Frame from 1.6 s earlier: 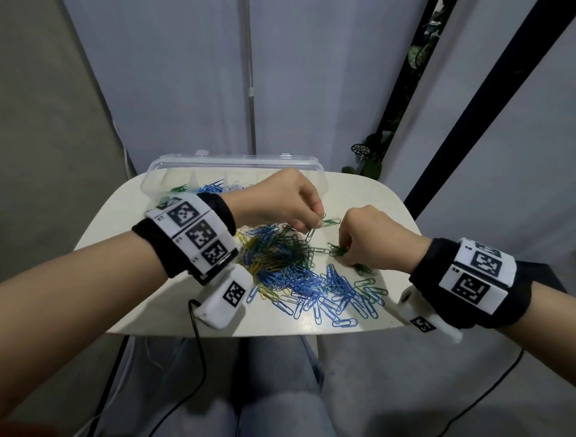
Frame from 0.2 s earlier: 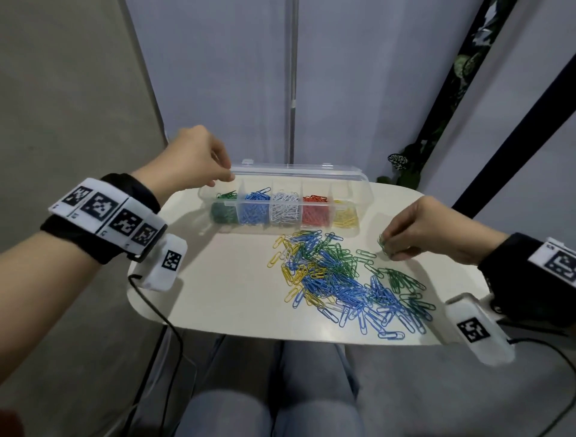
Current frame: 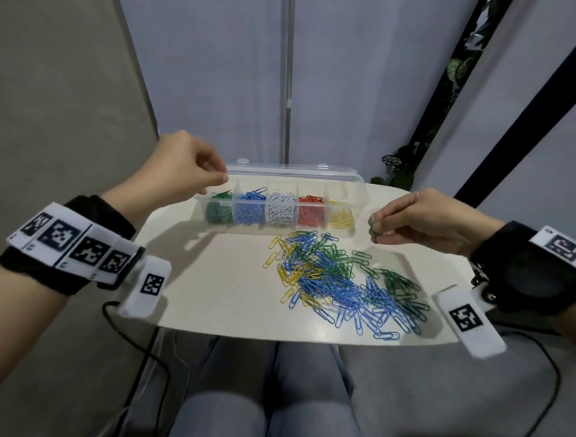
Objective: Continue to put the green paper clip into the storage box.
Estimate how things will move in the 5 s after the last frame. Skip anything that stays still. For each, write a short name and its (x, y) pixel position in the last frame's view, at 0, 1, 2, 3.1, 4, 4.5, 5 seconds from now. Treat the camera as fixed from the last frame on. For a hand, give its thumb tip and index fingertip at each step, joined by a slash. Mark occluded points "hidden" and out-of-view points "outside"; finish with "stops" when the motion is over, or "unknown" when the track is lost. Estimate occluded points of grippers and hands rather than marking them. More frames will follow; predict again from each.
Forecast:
green paper clips: hidden hidden hidden (374, 265) (267, 177) hidden hidden
left hand: (225, 176)/(222, 173) (222, 211)/(222, 211) (310, 249)/(310, 245) (362, 257)/(357, 242) (225, 271)/(229, 245) (223, 271)/(227, 247) (298, 268)/(304, 231)
right hand: (376, 234)/(374, 228) (276, 185)/(276, 175) (358, 258)/(357, 257) (387, 270)/(386, 269) (265, 183)/(270, 182) (236, 164)/(239, 160) (377, 266)/(377, 249)

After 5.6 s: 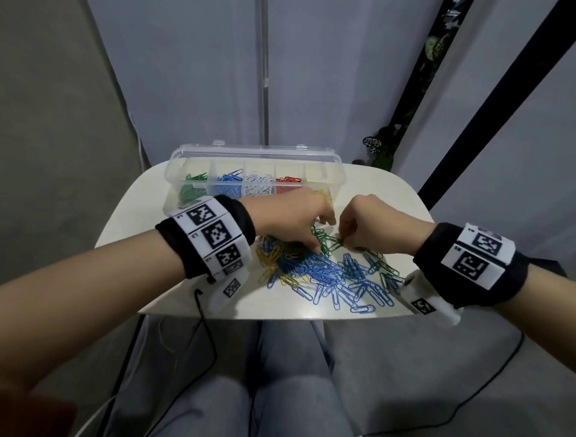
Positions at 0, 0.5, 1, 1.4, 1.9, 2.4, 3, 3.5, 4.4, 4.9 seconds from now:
green paper clips: hidden hidden hidden hidden (339, 247) (347, 226) (195, 156) (202, 176) hidden hidden
left hand: (324, 248)/(337, 219) (316, 247)/(320, 241) (309, 226)/(314, 218) (331, 249)/(340, 237) (334, 250)/(336, 241) (340, 234)/(338, 228) (188, 168)/(182, 160) (194, 178)/(192, 171) (355, 250)/(356, 232) (343, 235)/(350, 243)
right hand: (351, 242)/(344, 241) (347, 242)/(343, 241) (346, 243)/(342, 240) (346, 244)/(344, 241) (362, 259)/(361, 238) (361, 260)/(360, 238) (362, 255)/(363, 240) (392, 287)/(390, 253) (381, 254)/(382, 253) (379, 253)/(381, 251)

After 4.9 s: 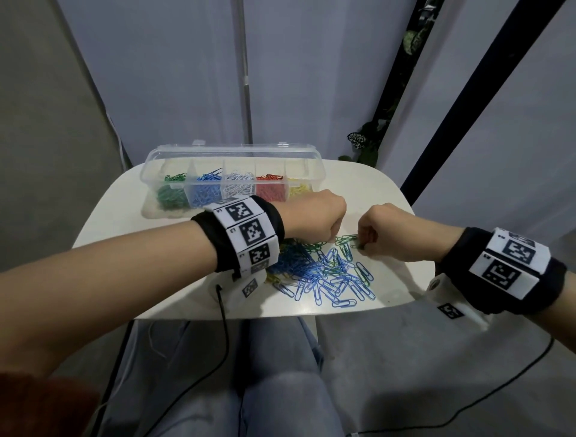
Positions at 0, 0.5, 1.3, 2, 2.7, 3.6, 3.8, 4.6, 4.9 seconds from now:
green paper clip: hidden (351, 236) (322, 192) hidden hidden hidden hidden hidden hidden
green paper clips: (359, 241) (365, 235) (362, 219) (185, 152) hidden hidden hidden hidden hidden
green paper clips: hidden hidden hidden hidden hidden (277, 229) (280, 218) (167, 174) hidden
left hand: (324, 230)/(331, 239) (350, 245)/(353, 227) (315, 201)/(311, 191) (158, 127)/(142, 120) (234, 182)/(227, 158) (275, 234)/(276, 228) (274, 221)/(273, 216) (171, 176)/(164, 174) (206, 146)/(195, 142)
right hand: (360, 247)/(362, 245) (369, 240)/(369, 240) (363, 225)/(361, 222) (186, 156)/(190, 141) (270, 181)/(277, 174) (314, 257)/(312, 239) (311, 251)/(308, 234) (307, 231)/(305, 229) (314, 254)/(303, 238)

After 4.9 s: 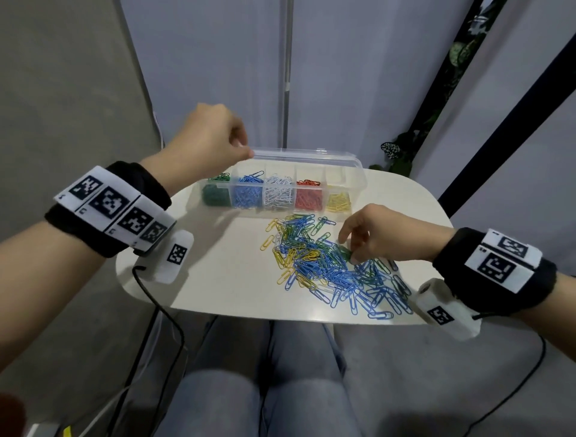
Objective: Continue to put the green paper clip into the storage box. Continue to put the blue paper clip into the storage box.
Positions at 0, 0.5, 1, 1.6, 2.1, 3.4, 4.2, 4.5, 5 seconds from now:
green paper clip: hidden hidden (328, 222) (211, 174) hidden hidden hidden hidden hidden
green paper clip: hidden (344, 248) (347, 230) (336, 230) (323, 203) hidden hidden hidden hidden
bunch of blue paper clips: hidden hidden hidden hidden hidden hidden hidden (351, 266) (344, 247)
left hand: (253, 149)/(243, 145) (323, 249)/(330, 234) (320, 229)/(321, 226) (208, 170)/(207, 166) (268, 168)/(265, 164) (313, 268)/(329, 234) (354, 311)/(378, 273) (345, 275)/(359, 260) (341, 251)/(347, 241)
right hand: (350, 263)/(340, 246) (344, 253)/(345, 249) (350, 240)/(353, 235) (340, 240)/(342, 231) (324, 211)/(327, 203) (383, 275)/(385, 257) (398, 318)/(412, 301) (385, 281)/(381, 282) (375, 292)/(377, 285)

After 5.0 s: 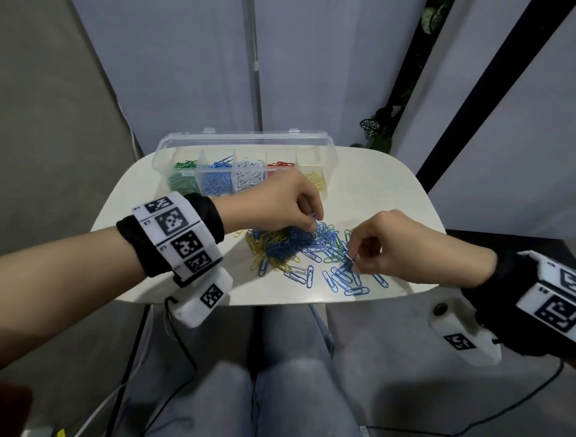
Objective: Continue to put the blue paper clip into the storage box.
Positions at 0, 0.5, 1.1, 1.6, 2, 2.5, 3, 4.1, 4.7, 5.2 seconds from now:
bunch of blue paper clips: (318, 227) (306, 209) (244, 143) (211, 151) hidden hidden hidden hidden hidden hidden
blue paper clips: hidden hidden hidden hidden hidden hidden (329, 256) (307, 236) (331, 222) (331, 225)
left hand: (315, 231)/(320, 221) (305, 214)/(307, 202) (249, 140)/(247, 127) (217, 149)/(212, 141) (280, 189)/(277, 164) (309, 278)/(310, 242) (301, 250)/(307, 247) (285, 261)/(281, 233) (298, 226)/(306, 208) (298, 223)/(297, 218)
right hand: (350, 269)/(351, 262) (341, 269)/(339, 254) (341, 256)/(333, 262) (340, 255)/(334, 261) (346, 254)/(344, 249) (357, 266)/(358, 266) (327, 274)/(343, 255) (307, 243)/(308, 238) (328, 219)/(322, 214) (330, 220)/(321, 213)

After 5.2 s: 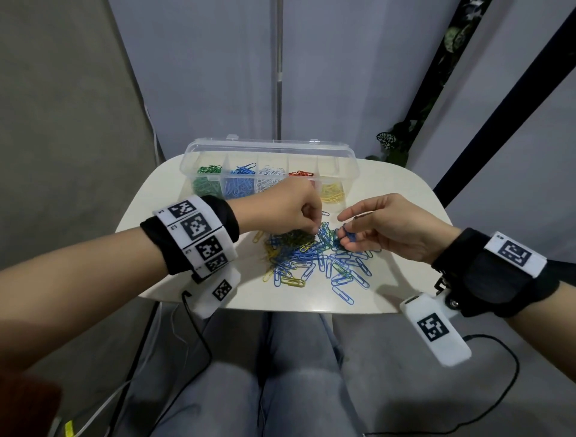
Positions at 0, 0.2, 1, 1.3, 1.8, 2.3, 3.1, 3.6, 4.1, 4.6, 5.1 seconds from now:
blue paper clips: (350, 236) (344, 232) (249, 159) hidden hidden hidden hidden hidden hidden hidden hidden
blue paper clip: hidden hidden hidden hidden hidden hidden (296, 204) (288, 210) (275, 208) (266, 198) hidden
green paper clip: hidden hidden hidden hidden hidden hidden hidden (284, 216) (271, 212) (246, 210) (215, 210)
left hand: (317, 232)/(316, 227) (317, 225)/(318, 220) (229, 180)/(220, 174) (214, 195)/(206, 187) (283, 231)/(293, 200) (295, 226)/(296, 216) (292, 216)/(291, 200) (277, 220)/(280, 208) (271, 205)/(267, 197) (240, 212)/(237, 211) (204, 200)/(209, 196)
right hand: (349, 231)/(340, 224) (343, 226)/(334, 221) (257, 158)/(257, 146) (236, 150)/(245, 141) (318, 209)/(313, 203) (329, 231)/(327, 221) (300, 205)/(298, 199) (295, 207)/(295, 207) (279, 210)/(277, 209) (263, 203)/(269, 197) (230, 140)/(242, 138)

